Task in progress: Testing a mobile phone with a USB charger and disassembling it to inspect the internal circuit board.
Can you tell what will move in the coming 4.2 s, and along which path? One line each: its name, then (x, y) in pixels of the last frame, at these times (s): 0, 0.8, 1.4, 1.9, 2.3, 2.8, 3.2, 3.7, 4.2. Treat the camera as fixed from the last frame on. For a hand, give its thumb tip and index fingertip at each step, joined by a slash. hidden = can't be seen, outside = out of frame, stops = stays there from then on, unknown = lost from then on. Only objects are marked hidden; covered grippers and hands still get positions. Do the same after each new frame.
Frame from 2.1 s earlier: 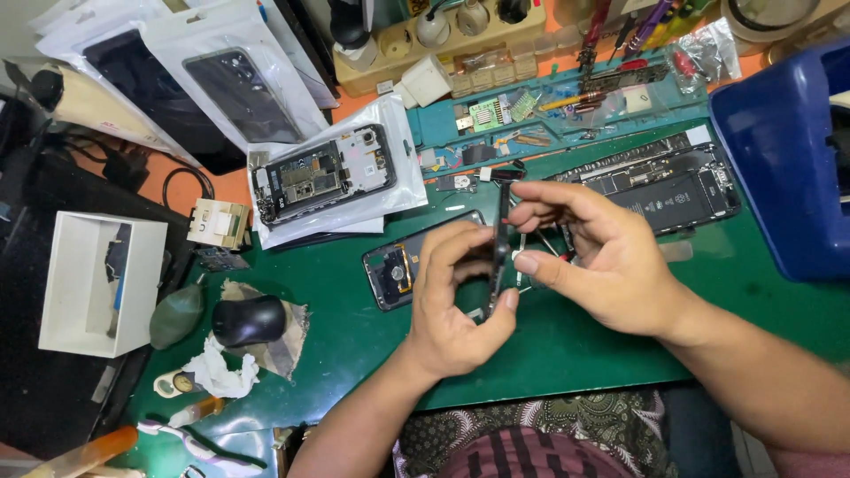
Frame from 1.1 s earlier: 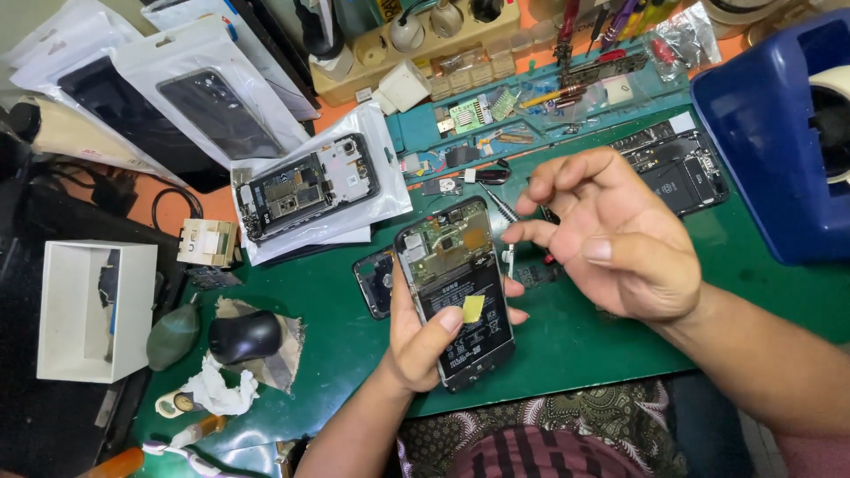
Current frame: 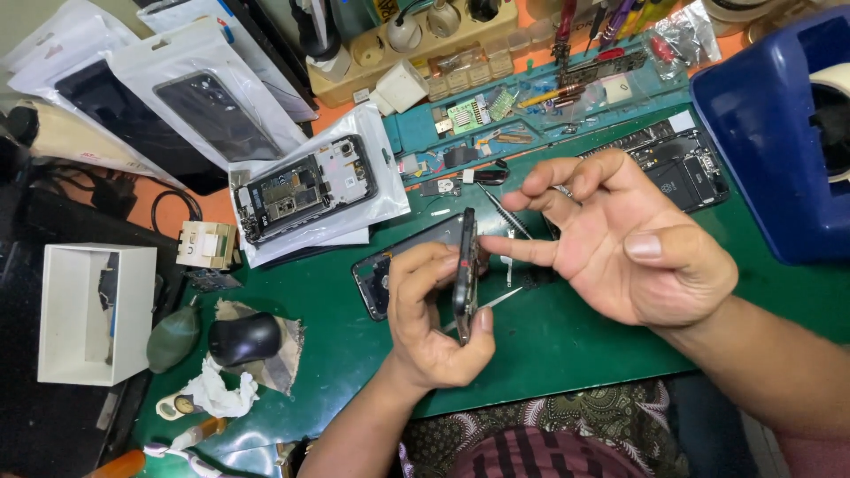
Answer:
opened phone body with battery and yellow sticker: (466, 276) (465, 287) (504, 272) (482, 286) (479, 293) (496, 279) (486, 293) (494, 295) (495, 305)
green phone circuit board: (446, 245) (457, 244) (468, 248) (477, 252) (473, 249) (499, 249) (481, 261) (491, 258) (499, 260)
left hand: (482, 310)/(450, 262) (476, 309)/(448, 247) (506, 306)/(488, 248) (494, 308)/(470, 246) (485, 316)/(466, 248) (503, 316)/(485, 258) (491, 320)/(473, 253) (501, 312)/(486, 253) (499, 317)/(494, 262)
right hand: (631, 254)/(579, 199) (552, 254)/(538, 192) (515, 271)/(505, 198) (516, 256)/(510, 195) (522, 247)/(520, 188) (518, 248)/(515, 205) (499, 279)/(504, 242) (496, 279)/(510, 239) (503, 284)/(523, 237)

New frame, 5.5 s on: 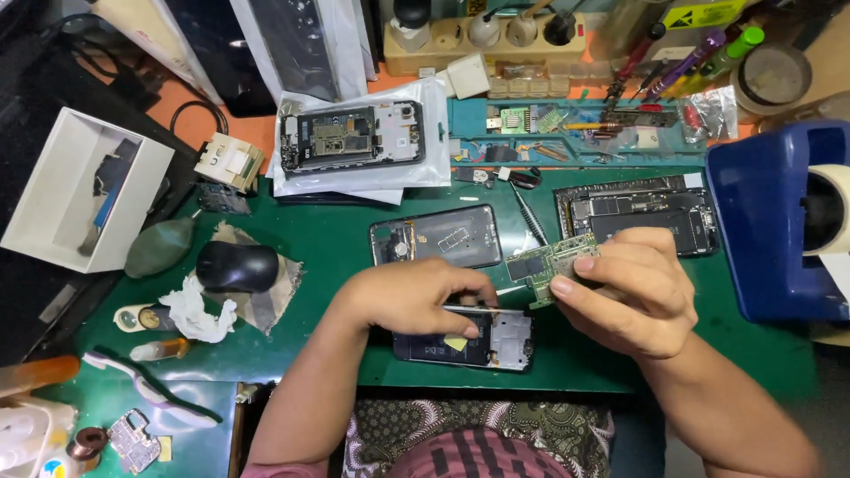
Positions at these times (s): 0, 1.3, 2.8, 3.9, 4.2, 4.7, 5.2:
green phone circuit board: (552, 266) (532, 258) (514, 221) (499, 209) (498, 206) (506, 212) (511, 216)
left hand: (474, 336)/(493, 309) (494, 287)/(512, 263) (483, 231)/(442, 174) (510, 258)/(477, 178) (513, 260)/(480, 173) (513, 264)/(485, 173) (513, 267)/(492, 180)
right hand: (559, 284)/(560, 283) (537, 277)/(536, 272) (556, 245)/(547, 210) unknown

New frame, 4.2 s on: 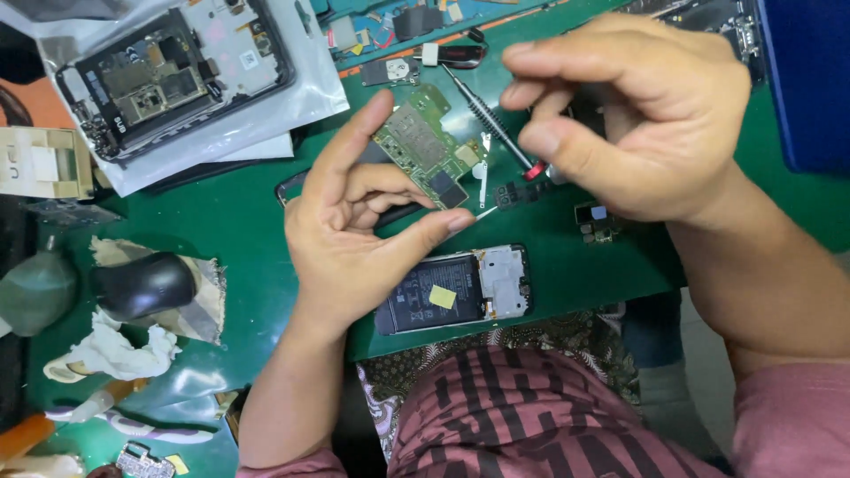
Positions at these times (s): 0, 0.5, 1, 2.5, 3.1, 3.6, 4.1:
opened phone body with battery and yellow sticker: (452, 289) (452, 289) (452, 289) (452, 289) (439, 301) (317, 302) (301, 307)
green phone circuit board: (422, 146) (441, 156) (450, 161) (520, 114) (601, 231) (469, 307) hidden
plain silver tweezers: (483, 214) (483, 214) (483, 214) (483, 214) (483, 214) (483, 214) (406, 219)
left hand: (467, 218)/(379, 100) (464, 236)/(382, 102) (464, 242)/(393, 115) (484, 298)/(383, 152) (459, 362)/(437, 288) (343, 364)/(290, 292) (405, 387)/(413, 384)
right hand: (522, 126)/(519, 55) (469, 215)/(460, 133) (473, 222)/(474, 145) (542, 157)/(565, 104) (636, 265)/(663, 242) (483, 309)/(473, 298) (417, 273)/(427, 270)

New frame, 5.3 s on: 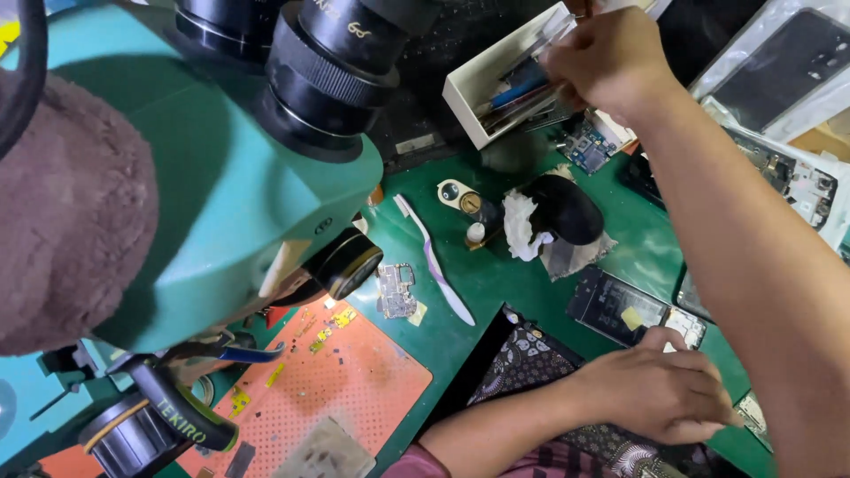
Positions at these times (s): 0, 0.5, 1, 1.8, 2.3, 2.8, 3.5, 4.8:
left hand: (718, 420)/(734, 418) (717, 419)/(738, 418) (738, 406)/(754, 408) outside outside outside outside outside
right hand: (546, 56)/(552, 75) (572, 79)/(594, 91) outside outside outside outside outside outside

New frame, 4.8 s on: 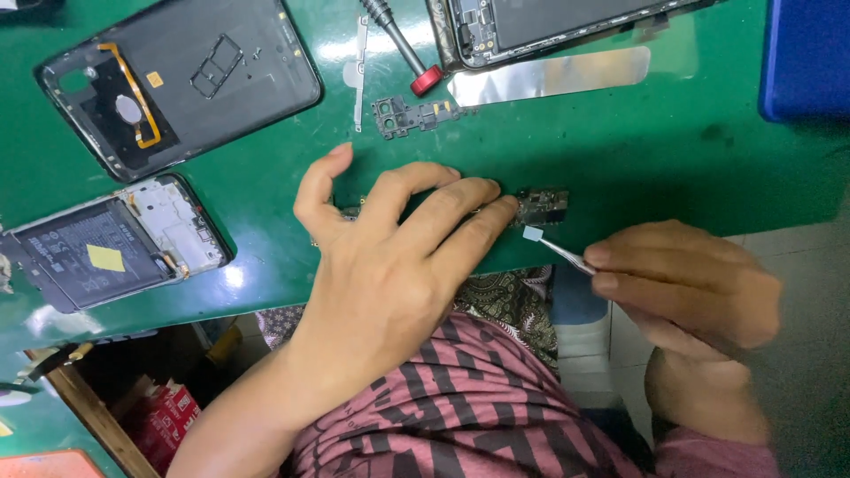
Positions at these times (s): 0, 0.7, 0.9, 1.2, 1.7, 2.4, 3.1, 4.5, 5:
green phone circuit board: (537, 206) (526, 189) stops
perforated silver and red tweezers: (611, 279) (587, 293) (530, 285) (510, 239) (508, 227) (513, 281) (387, 305) (710, 209) (659, 173)
small blue thermal pad: (533, 234) (431, 265) (383, 249) (381, 237) (377, 233) (391, 234) stops
left hand: (471, 207)/(504, 200) (335, 256)/(340, 216) (311, 262)/(312, 252) (290, 257)/(293, 270) (280, 255)/(284, 264) (281, 255)/(302, 266) (306, 279)/(300, 273) (327, 259)/(297, 243) (300, 282)/(287, 237)
right hand: (609, 318)/(595, 294) (514, 288)/(513, 266) (456, 274)/(457, 251) (451, 247)/(453, 219) (442, 239)/(444, 210) (460, 269)/(472, 229) (379, 311)/(376, 295) (744, 257)/(725, 216) (658, 161)/(658, 140)

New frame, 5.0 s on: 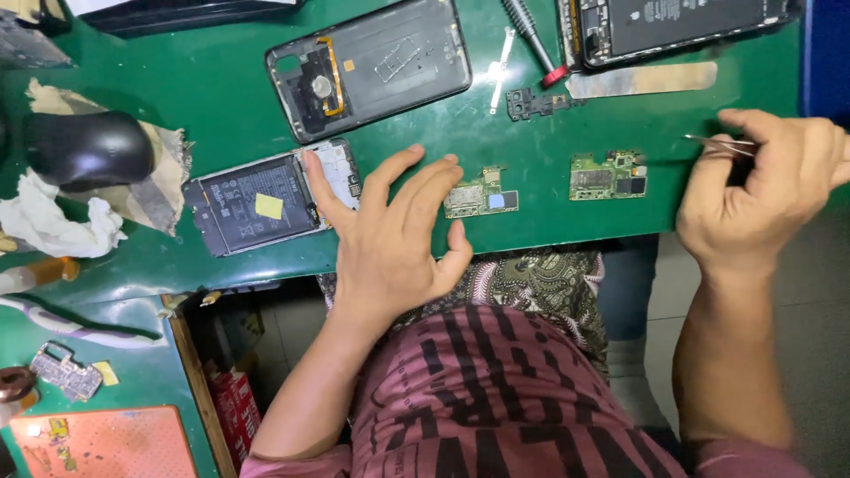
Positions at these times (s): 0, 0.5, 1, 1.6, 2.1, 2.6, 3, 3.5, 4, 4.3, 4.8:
perforated silver and red tweezers: (730, 147) (713, 138) (700, 133) (698, 134) (696, 134) (702, 136) (734, 136) (725, 134) (722, 134) (737, 151) (731, 150)
left hand: (455, 217)/(456, 177) (466, 209)/(460, 177) (465, 208)/(459, 176) (462, 208)/(462, 175) (469, 209)/(458, 164) (459, 219)/(463, 162) stops
right hand: (729, 138)/(730, 123) (718, 154)/(716, 120) (719, 151)/(709, 131) (712, 147)/(709, 132) (710, 148)/(710, 127) (721, 148)/(725, 134) (742, 146)/(755, 132) (737, 147)/(748, 132) (736, 144)/(747, 133) (738, 160)/(758, 126) (730, 156)/(748, 125)

